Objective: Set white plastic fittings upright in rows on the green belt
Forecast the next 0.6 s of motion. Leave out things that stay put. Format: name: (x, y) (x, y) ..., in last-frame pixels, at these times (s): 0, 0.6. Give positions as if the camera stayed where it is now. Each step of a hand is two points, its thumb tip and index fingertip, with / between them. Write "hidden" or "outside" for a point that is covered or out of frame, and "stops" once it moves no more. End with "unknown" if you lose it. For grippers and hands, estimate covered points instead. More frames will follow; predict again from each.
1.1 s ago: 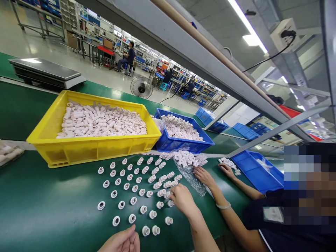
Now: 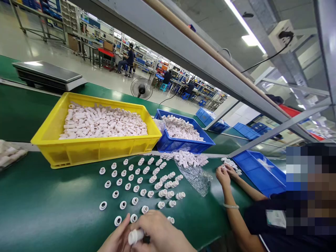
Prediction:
white plastic fitting: (136, 237) (178, 202)
right hand: (134, 244)/(135, 234) (182, 204)/(181, 202)

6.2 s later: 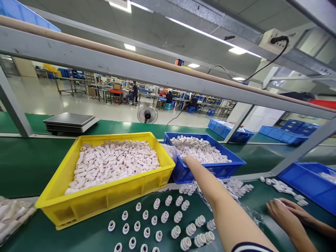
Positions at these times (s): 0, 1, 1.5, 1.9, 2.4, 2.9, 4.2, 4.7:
handful of white plastic fittings: hidden (187, 155) outside outside outside outside outside outside

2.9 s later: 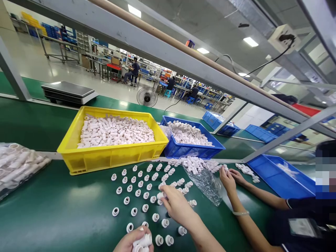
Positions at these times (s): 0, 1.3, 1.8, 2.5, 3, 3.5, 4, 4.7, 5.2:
handful of white plastic fittings: (142, 244) (144, 249) (148, 247) (148, 246) outside outside outside outside outside
white plastic fitting: (162, 195) (155, 199) stops
white plastic fitting: hidden (146, 241) (165, 198) (163, 201) stops
white plastic fitting: hidden hidden hidden hidden (157, 247) (177, 211) (173, 213) stops
left hand: (144, 227)/(150, 236) (145, 222)/(151, 249) (151, 242)/(154, 248) (150, 231)/(151, 242) (151, 236)/(156, 246) (150, 232)/outside (149, 227)/(157, 251) (147, 225)/(157, 246) (150, 231)/(152, 251)
right hand: (164, 197)/(160, 193) (149, 244)/(145, 241) (169, 199)/(167, 200) (164, 204)/(162, 200) outside/(153, 243) (182, 212)/(178, 211) (178, 213)/(175, 215) (167, 227)/(167, 228) outside

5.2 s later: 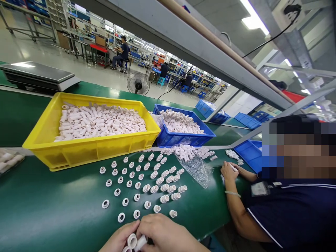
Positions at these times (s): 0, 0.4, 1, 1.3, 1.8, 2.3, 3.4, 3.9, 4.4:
handful of white plastic fittings: (131, 244) (133, 246) (133, 249) (133, 249) outside hidden hidden hidden hidden
white plastic fitting: (141, 243) (179, 211) (175, 212) (176, 212) (176, 212) (176, 212) (176, 212) hidden hidden
white plastic fitting: hidden (134, 244) (135, 247) (136, 245) (137, 245) (162, 208) (158, 208) stops
white plastic fitting: hidden hidden hidden outside outside outside outside (163, 223) (163, 223)
left hand: (141, 219)/(143, 236) (141, 217)/(146, 236) (142, 221)/(146, 234) (141, 223)/(146, 232) (140, 217)/(152, 215) (140, 216)/(150, 238) (138, 211)/(146, 234) (137, 211)/(149, 236) (140, 215)/(149, 241)
right hand: (142, 249)/(139, 242) (184, 212)/(183, 215) (180, 214)/(179, 216) (170, 215)/(170, 212) outside/(138, 244) (164, 213)/(160, 209) (145, 242)/(143, 235) (165, 226)/(163, 225) (168, 225)/(171, 226)

